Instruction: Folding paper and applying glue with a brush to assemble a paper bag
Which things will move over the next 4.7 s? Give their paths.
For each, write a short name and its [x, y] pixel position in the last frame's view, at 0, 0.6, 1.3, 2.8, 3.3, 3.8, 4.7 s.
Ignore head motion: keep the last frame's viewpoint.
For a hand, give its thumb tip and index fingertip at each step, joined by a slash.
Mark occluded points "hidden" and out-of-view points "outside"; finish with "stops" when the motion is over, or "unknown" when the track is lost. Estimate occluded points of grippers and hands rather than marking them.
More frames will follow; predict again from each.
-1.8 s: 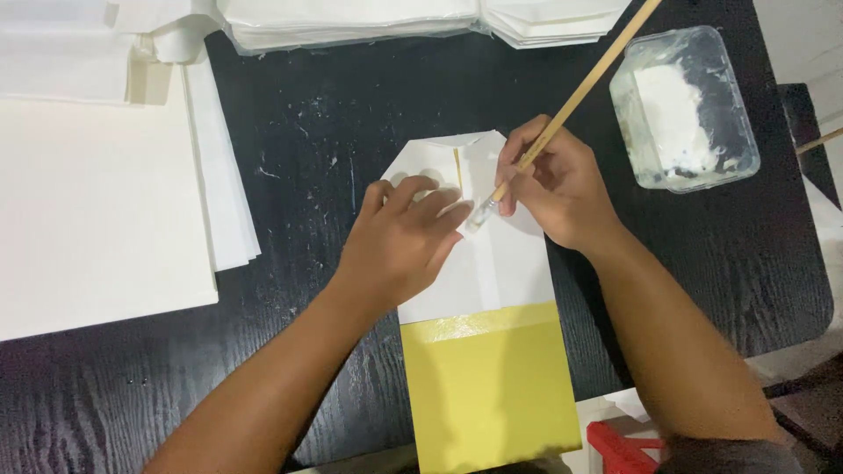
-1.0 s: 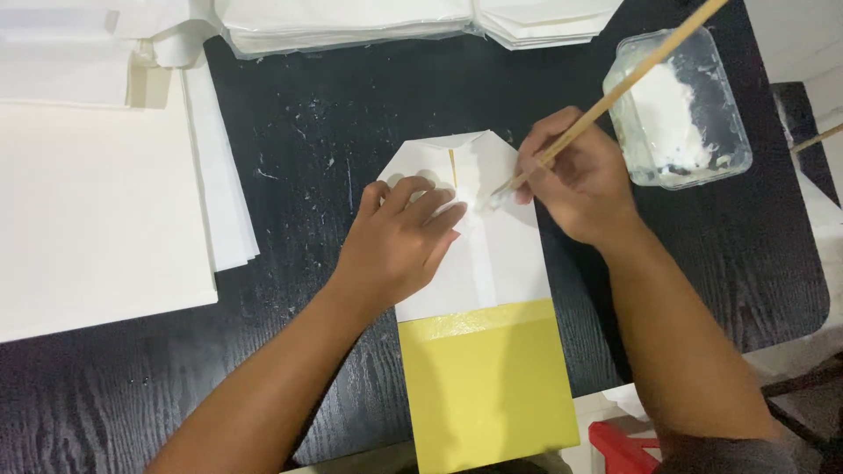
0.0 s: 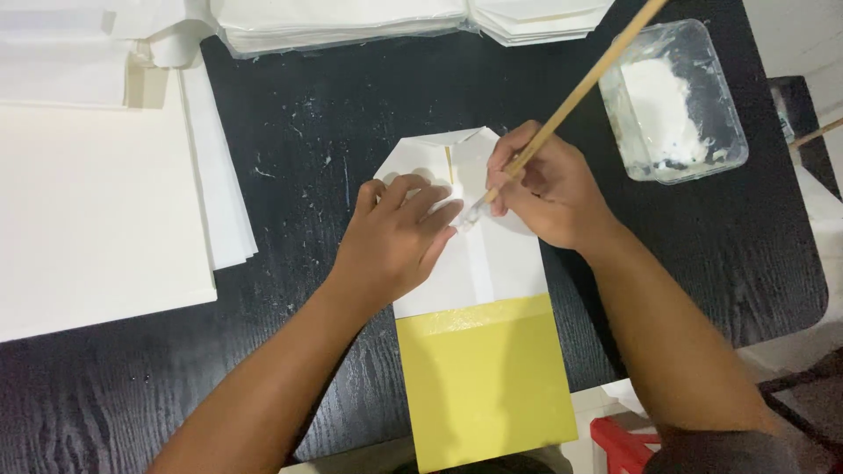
long wooden glue brush: [566, 107] [583, 98] [603, 101] [689, 71] [682, 81] [693, 113] [693, 113]
left hand: [449, 228]/[454, 209] [447, 230]/[454, 211] [451, 231]/[455, 210] [453, 231]/[461, 201] [443, 227]/[444, 188] [440, 212]/[443, 187] [432, 206]/[437, 195]
right hand: [482, 191]/[493, 171] [503, 168]/[507, 153] [528, 149]/[529, 139] [674, 93]/[698, 49] [666, 98]/[687, 52] [502, 215]/[484, 143] [468, 199]/[453, 161]

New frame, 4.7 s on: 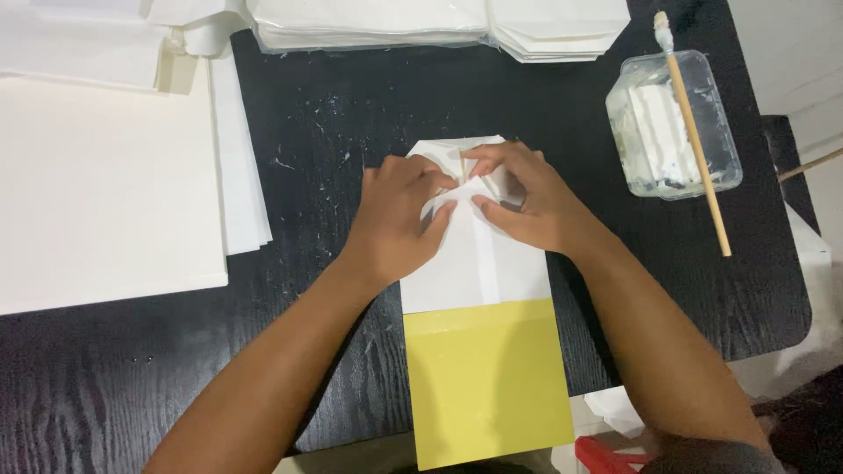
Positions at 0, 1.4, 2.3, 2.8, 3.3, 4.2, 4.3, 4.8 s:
left hand: [445, 206]/[451, 196] [445, 216]/[439, 189] [432, 224]/[423, 205] [434, 225]/[425, 199] [419, 226]/[413, 215] [422, 226]/[419, 196] [433, 230]/[432, 184] [416, 211]/[416, 203]
right hand: [480, 203]/[469, 165] [470, 214]/[463, 168] [505, 207]/[486, 171] [495, 215]/[475, 172] [470, 225]/[454, 180] [470, 214]/[458, 168] [483, 206]/[472, 165] [494, 209]/[489, 167]

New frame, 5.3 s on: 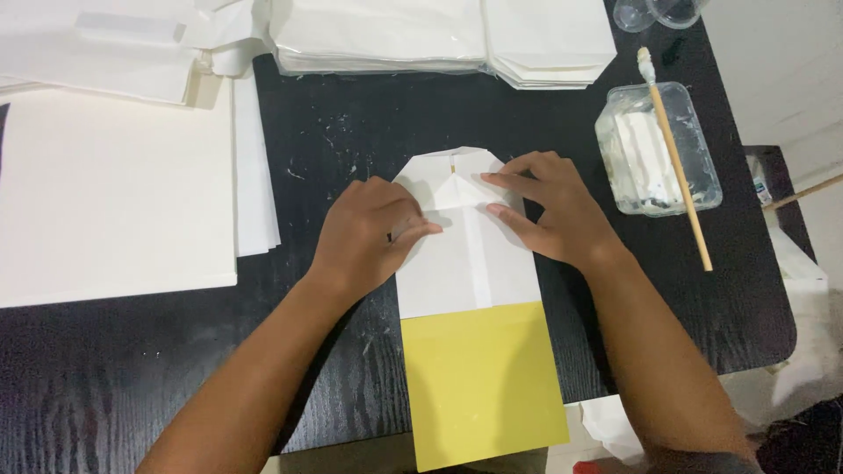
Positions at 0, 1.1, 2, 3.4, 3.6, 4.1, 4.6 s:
long wooden glue brush: [676, 158] [676, 158] [727, 151] outside outside outside outside
left hand: [436, 221]/[412, 230] [453, 242]/[451, 193] [452, 244]/[455, 196] [444, 245]/[441, 209] stops
right hand: [491, 205]/[483, 181] [594, 163]/[600, 140] [692, 139]/[694, 142] [792, 120]/[811, 121] [824, 126]/[829, 125] [793, 122]/[809, 111] [778, 127]/[818, 105]

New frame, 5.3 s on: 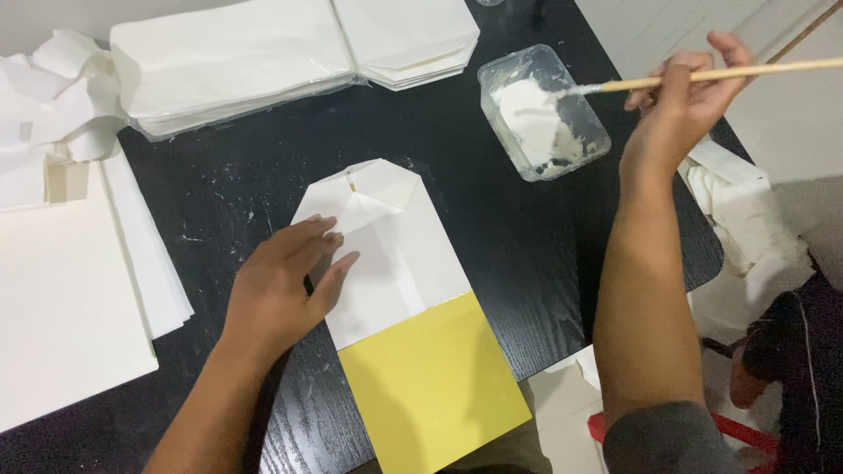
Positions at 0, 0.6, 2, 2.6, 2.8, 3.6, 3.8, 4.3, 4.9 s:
long wooden glue brush: [705, 75] [651, 75] [446, 106] [436, 118] [452, 110] [447, 116] [423, 126] [440, 119] [454, 132]
left hand: [349, 261]/[339, 239] [357, 225]/[324, 161] [418, 236]/[378, 186] stops
right hand: [681, 52]/[715, 44] [646, 53]/[652, 45] [367, 148]/[380, 116] [354, 154]/[367, 128] [379, 130]/[394, 108] [376, 126]/[393, 109] [347, 160]/[359, 136] [358, 148]/[371, 126] [379, 137]/[389, 118]

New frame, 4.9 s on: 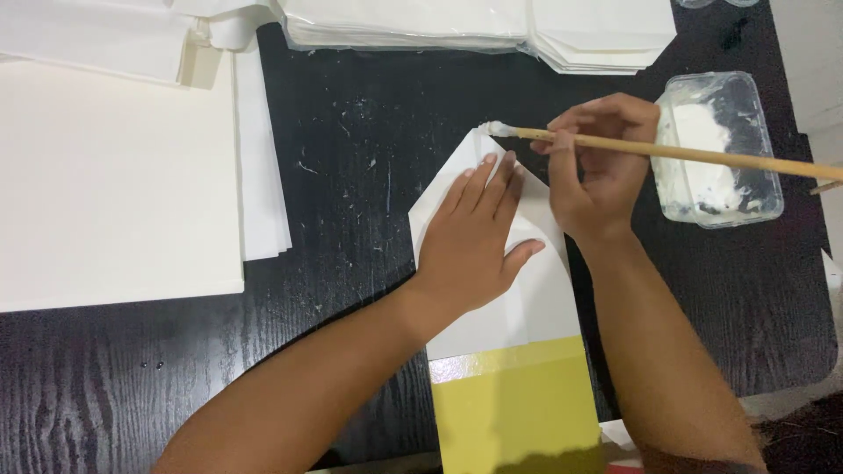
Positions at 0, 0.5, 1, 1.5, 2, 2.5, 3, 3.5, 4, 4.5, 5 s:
long wooden glue brush: [672, 153] [670, 155] [684, 135] [683, 137] [685, 131] [695, 123] [703, 112] [701, 111] [696, 116] [706, 123] [706, 109]
right hand: [565, 128]/[595, 112] [540, 141]/[560, 122] [561, 128]/[587, 109] [562, 134]/[589, 110] [567, 136]/[594, 107] [570, 128]/[601, 105] [573, 123]/[602, 103] [565, 124]/[595, 102] [561, 124]/[583, 105] [601, 110]/[635, 97] [586, 121]/[610, 103]

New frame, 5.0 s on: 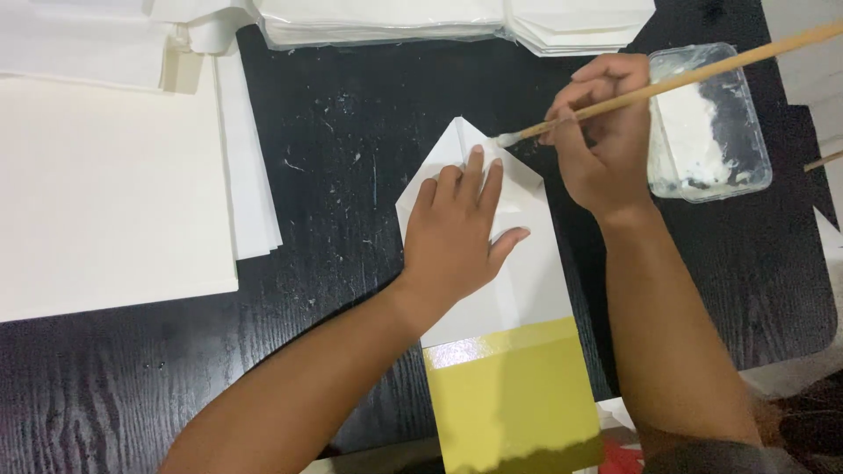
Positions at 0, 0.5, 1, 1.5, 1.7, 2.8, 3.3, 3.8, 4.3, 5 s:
long wooden glue brush: [678, 82] [689, 82] [688, 91] [655, 132] [676, 123] outside [826, 57] [706, 97] [726, 131] [726, 131]
left hand: [527, 229]/[495, 161] [525, 234]/[491, 169] [526, 230]/[491, 163] [527, 229]/[492, 167] [528, 231]/[491, 170] [522, 233]/[494, 171] [521, 236]/[499, 174] [475, 193]/[452, 136] [471, 189]/[422, 133] [472, 186]/[429, 118]
right hand: [562, 103]/[583, 82] [571, 97]/[599, 77] [552, 113]/[572, 95] [540, 139]/[551, 105] [543, 129]/[569, 99] outside [813, 78]/outside [701, 120]/[713, 69] [526, 159]/[543, 146] [492, 176]/[515, 128]

